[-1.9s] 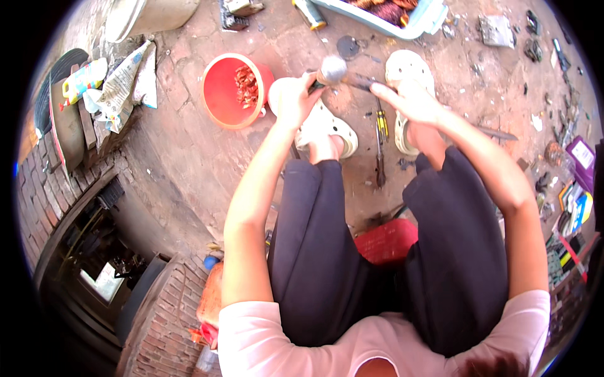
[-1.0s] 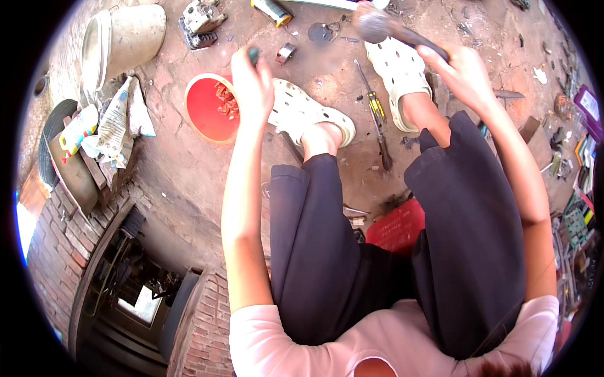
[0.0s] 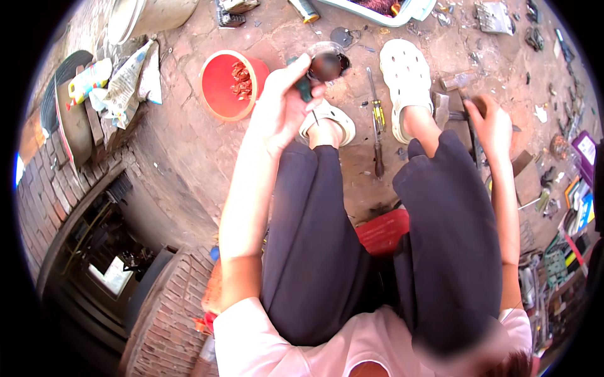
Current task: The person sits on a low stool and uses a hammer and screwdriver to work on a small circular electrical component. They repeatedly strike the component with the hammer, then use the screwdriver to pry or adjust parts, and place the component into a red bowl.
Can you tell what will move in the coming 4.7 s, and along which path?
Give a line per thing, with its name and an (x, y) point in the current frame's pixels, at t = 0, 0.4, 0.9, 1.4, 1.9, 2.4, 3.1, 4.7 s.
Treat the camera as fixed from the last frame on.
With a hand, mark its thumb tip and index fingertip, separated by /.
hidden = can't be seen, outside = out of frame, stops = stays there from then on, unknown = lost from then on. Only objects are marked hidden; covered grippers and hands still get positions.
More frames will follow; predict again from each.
green-handled screwdriver: (302, 85) (287, 105) (273, 101) (276, 99) (286, 104) (289, 105) (293, 108) (263, 100)
small round motor part with copper windings: (327, 64) (300, 74) (303, 90) (307, 95) (311, 97) (318, 100) (319, 96) (319, 81)
left hand: (297, 58)/(320, 63) (269, 68)/(307, 69) (283, 81)/(304, 89) (285, 79)/(314, 88) (311, 88)/(315, 105) (312, 88)/(318, 110) (316, 102)/(314, 88) (254, 81)/(262, 74)
right hand: (464, 104)/(472, 97) (329, 97)/(302, 45) (316, 80)/(305, 61) (327, 83)/(327, 74) (337, 90)/(333, 77) (354, 67)/(357, 56) (332, 115)/(312, 75) (327, 91)/(312, 73)

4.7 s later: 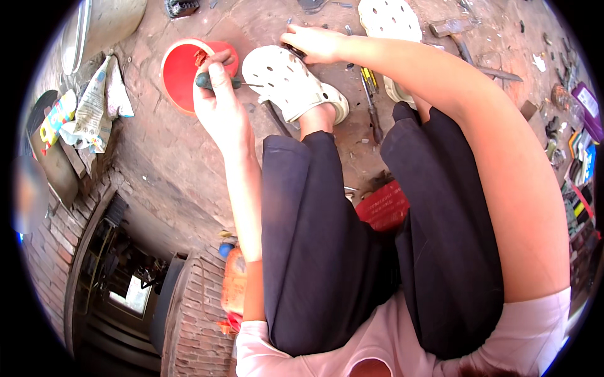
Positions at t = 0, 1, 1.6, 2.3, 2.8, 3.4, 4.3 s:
hammer with black-taped wooden handle: (460, 43) (461, 51) (459, 52) (467, 45) (435, 20) (316, 4) (360, 9)
green-handled screwdriver: (229, 83) (277, 35) (279, 27) (280, 27) (283, 32) (286, 43) (289, 45)
left hand: (213, 63)/(223, 54) (292, 41)/(282, 31) (297, 32)/(275, 22) (298, 31)/(278, 28) (296, 38)/(285, 31) (300, 39)/(288, 36) (301, 50)/(291, 44)
right hand: (304, 59)/(284, 42) (468, 64)/(474, 56) (459, 66)/(469, 60) (470, 59)/(478, 81) (451, 42)/(455, 69) (358, 15)/(382, 48) (387, 25)/(407, 53)

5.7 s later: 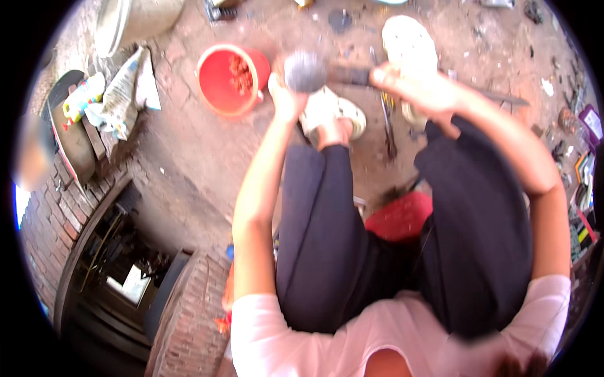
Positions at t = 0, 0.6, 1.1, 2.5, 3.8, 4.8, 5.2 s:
hammer with black-taped wooden handle: (340, 74) (350, 45) (379, 55) (484, 78) (481, 69) stops
green-handled screwdriver: hidden (321, 72) (333, 69) (329, 53) (296, 80) (308, 78) (272, 83)
small round motor part with copper windings: (334, 65) (334, 65) (334, 65) (334, 65) (338, 74) (347, 67) (333, 55)
left hand: (313, 72)/(304, 58) (334, 74)/(322, 66) (337, 78)/(328, 69) (336, 60)/(316, 54) (318, 72)/(318, 70) (322, 80)/(323, 69) (284, 74)/(289, 67)
right hand: (375, 66)/(401, 91) (386, 53)/(414, 92) (399, 65)/(417, 93) (490, 96)/(502, 103) (355, 94)/(318, 48) (350, 84)/(330, 52) (337, 64)/(321, 47)

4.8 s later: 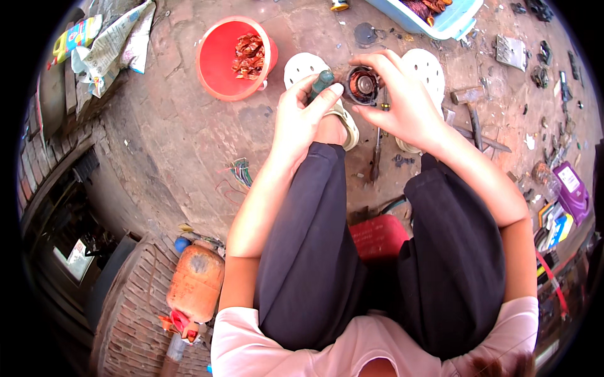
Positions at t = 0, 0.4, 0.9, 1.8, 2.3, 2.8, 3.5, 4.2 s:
green-handled screwdriver: (321, 84) (283, 79) (284, 80) (321, 61) (325, 60) (327, 68) (335, 68) (334, 73)
small round motor part with copper windings: (363, 84) (338, 67) (326, 72) (344, 76) stops
left hand: (336, 89)/(337, 78) (300, 73)/(305, 67) (301, 77)/(305, 70) (332, 67)/(328, 58) (333, 69)/(330, 58) (333, 77)/(332, 64) (340, 77)/(338, 68) (342, 84)/(345, 72)
right hand: (362, 101)/(355, 65) (339, 77)/(329, 56) (328, 86)/(315, 67) (468, 118)/(474, 113) (463, 132)/(469, 126) (467, 132)/(475, 127) (478, 125)/(463, 138) (483, 128)/(475, 153)

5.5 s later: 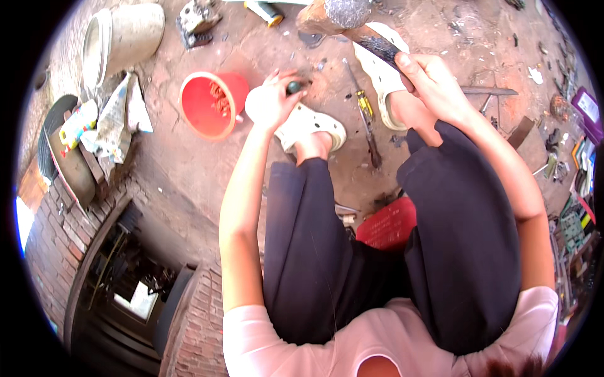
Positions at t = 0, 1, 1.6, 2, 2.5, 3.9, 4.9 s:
hammer with black-taped wooden handle: (370, 41) (442, 83) (439, 81) (436, 78) (429, 75) (333, 78) (363, 51)
green-handled screwdriver: (294, 88) (277, 74) (271, 56) (284, 67) (285, 73) hidden (291, 61)
left hand: (303, 88)/(298, 77) (289, 81)/(269, 82) (290, 61)/(283, 47) (295, 73)/(290, 63) (294, 80)/(292, 69) (305, 90)/(298, 79) (294, 74)/(283, 63)
right hand: (394, 60)/(405, 85) (453, 101)/(458, 125) (449, 100)/(454, 122) (446, 96)/(454, 119) (438, 92)/(446, 110) (364, 90)/(383, 97) (386, 71)/(404, 92)

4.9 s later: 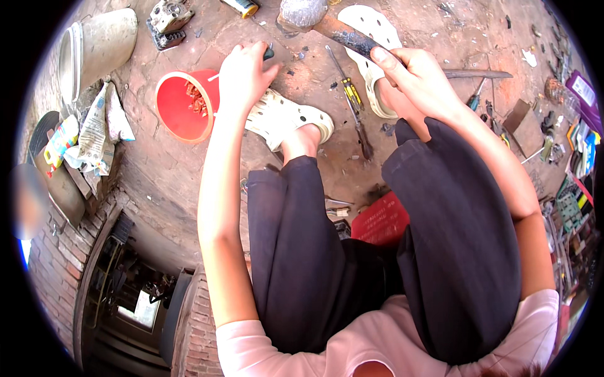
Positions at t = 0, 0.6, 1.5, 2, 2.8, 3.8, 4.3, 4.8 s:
hammer with black-taped wooden handle: (343, 35) (351, 33) (394, 35) (448, 54) hidden hidden hidden hidden
green-handled screwdriver: (267, 54) (245, 67) (249, 66) (247, 46) (221, 373) (269, 193) (287, 282) outside
small round motor part with copper windings: (268, 79) (268, 79) (268, 79) (286, 46) outside outside outside outside
left hand: (271, 66)/(258, 57) (258, 69)/(240, 73) (263, 66)/(242, 66) (280, 47)/(270, 38) outside/(200, 375) (283, 191)/(285, 185) outside outside
right hand: (371, 55)/(391, 77) (376, 57)/(393, 78) (415, 60)/(434, 71) (463, 78)/(477, 80) outside outside outside outside

